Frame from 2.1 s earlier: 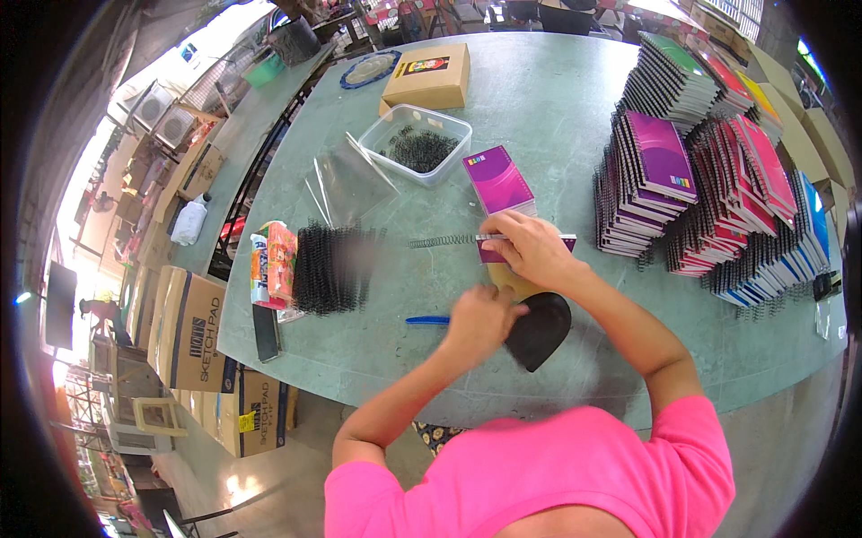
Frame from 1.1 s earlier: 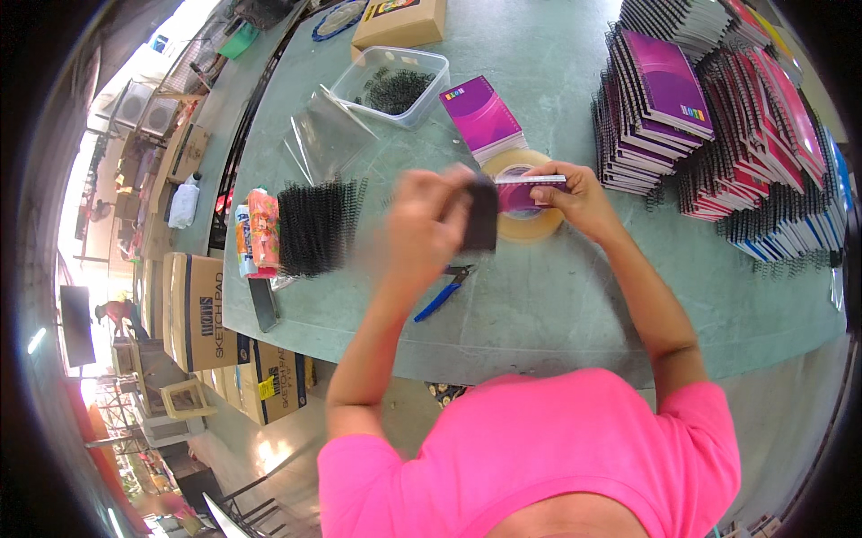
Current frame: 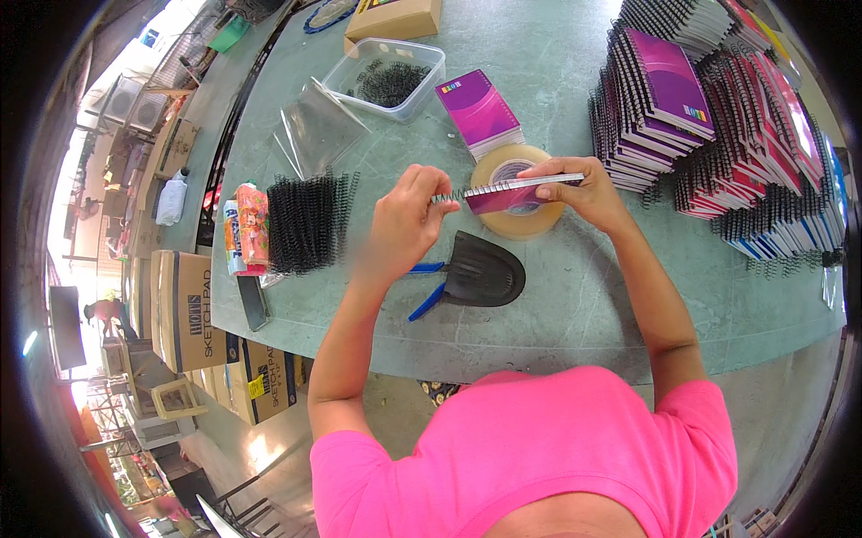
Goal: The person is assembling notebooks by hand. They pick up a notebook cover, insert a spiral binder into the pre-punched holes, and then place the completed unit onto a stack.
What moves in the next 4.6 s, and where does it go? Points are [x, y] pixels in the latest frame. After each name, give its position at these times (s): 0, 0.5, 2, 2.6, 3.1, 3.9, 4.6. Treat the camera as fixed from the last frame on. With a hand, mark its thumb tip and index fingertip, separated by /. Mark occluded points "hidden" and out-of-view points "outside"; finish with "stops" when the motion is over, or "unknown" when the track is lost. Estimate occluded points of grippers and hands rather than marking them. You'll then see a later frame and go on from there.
black spiral binding coil: [482, 191] [486, 190] [460, 203] [446, 194] [444, 206] [450, 195] [456, 186]
black rubber pad: [482, 272] [482, 272] [482, 272] [482, 272] [482, 272] [492, 222] [501, 229]
left hand: [456, 203]/[442, 184] [458, 195]/[449, 179] [512, 225]/[508, 200] [485, 195]/[474, 182] [489, 202]/[478, 184] [483, 213]/[485, 193] [493, 216]/[499, 198]
right hand: [534, 194]/[524, 175] [538, 195]/[528, 178] [533, 200]/[527, 184] [529, 204]/[520, 184] stops

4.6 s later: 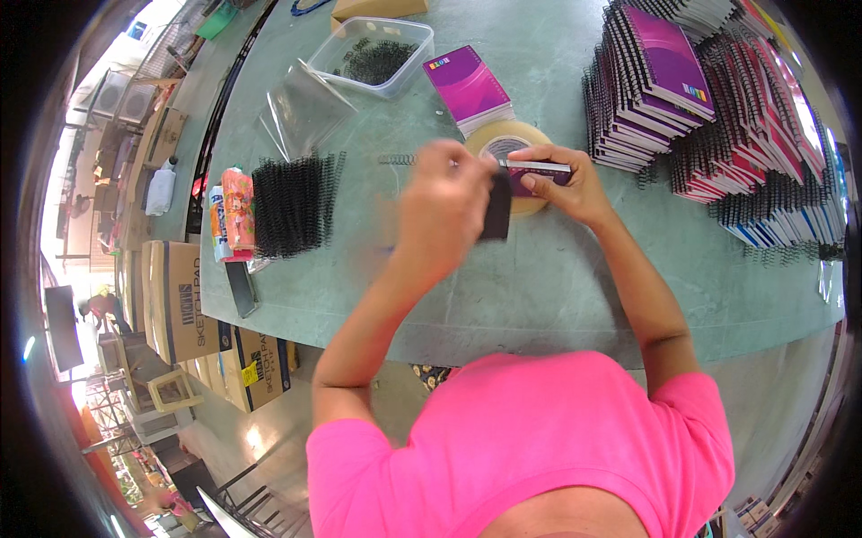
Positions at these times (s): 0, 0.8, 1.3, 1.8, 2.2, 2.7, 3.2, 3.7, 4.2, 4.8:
small purple notebook: [517, 176] [513, 171] [518, 171] [523, 179] [520, 177] [514, 177] [497, 164] [507, 172] [507, 182] [476, 180]
black spiral binding coil: [444, 161] [466, 158] [470, 170] [477, 181] [469, 170] [464, 175] [464, 149] [491, 163] [478, 173] [470, 164]
black rubber pad: [492, 206] [515, 215] [520, 274] stops
left hand: [484, 193]/[490, 174] [507, 184]/[514, 163] [538, 212]/[534, 188] [527, 181]/[527, 168] [530, 168]/[523, 159] [518, 178]/[504, 173] [515, 166]/[513, 148] [503, 174]/[493, 152] [522, 178]/[510, 153] [543, 178]/[546, 161]
right hand: [520, 177]/[511, 162] [530, 189]/[516, 166] [531, 178]/[517, 155] [544, 186]/[537, 168] [546, 178]/[539, 163] [535, 181]/[532, 165] [542, 173]/[533, 156] [536, 168]/[528, 149] [542, 171]/[533, 157] [540, 181]/[537, 178]

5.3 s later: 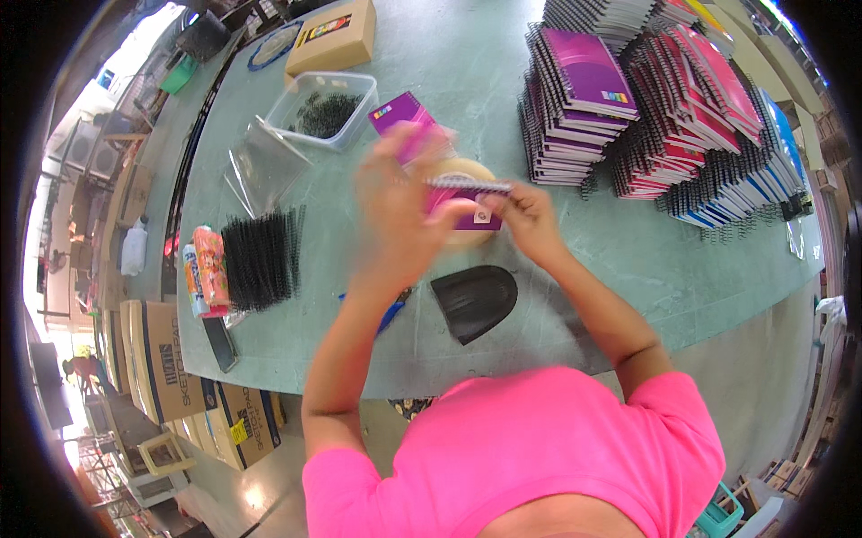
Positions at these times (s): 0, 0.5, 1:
small purple notebook: [461, 203] outside [608, 69]
black spiral binding coil: [461, 184] [506, 133] [574, 63]
left hand: [447, 183]/[436, 146] [609, 40]/outside [468, 75]/[456, 59]
right hand: [488, 199]/[480, 195] [661, 127]/[669, 96] [622, 211]/[592, 175]

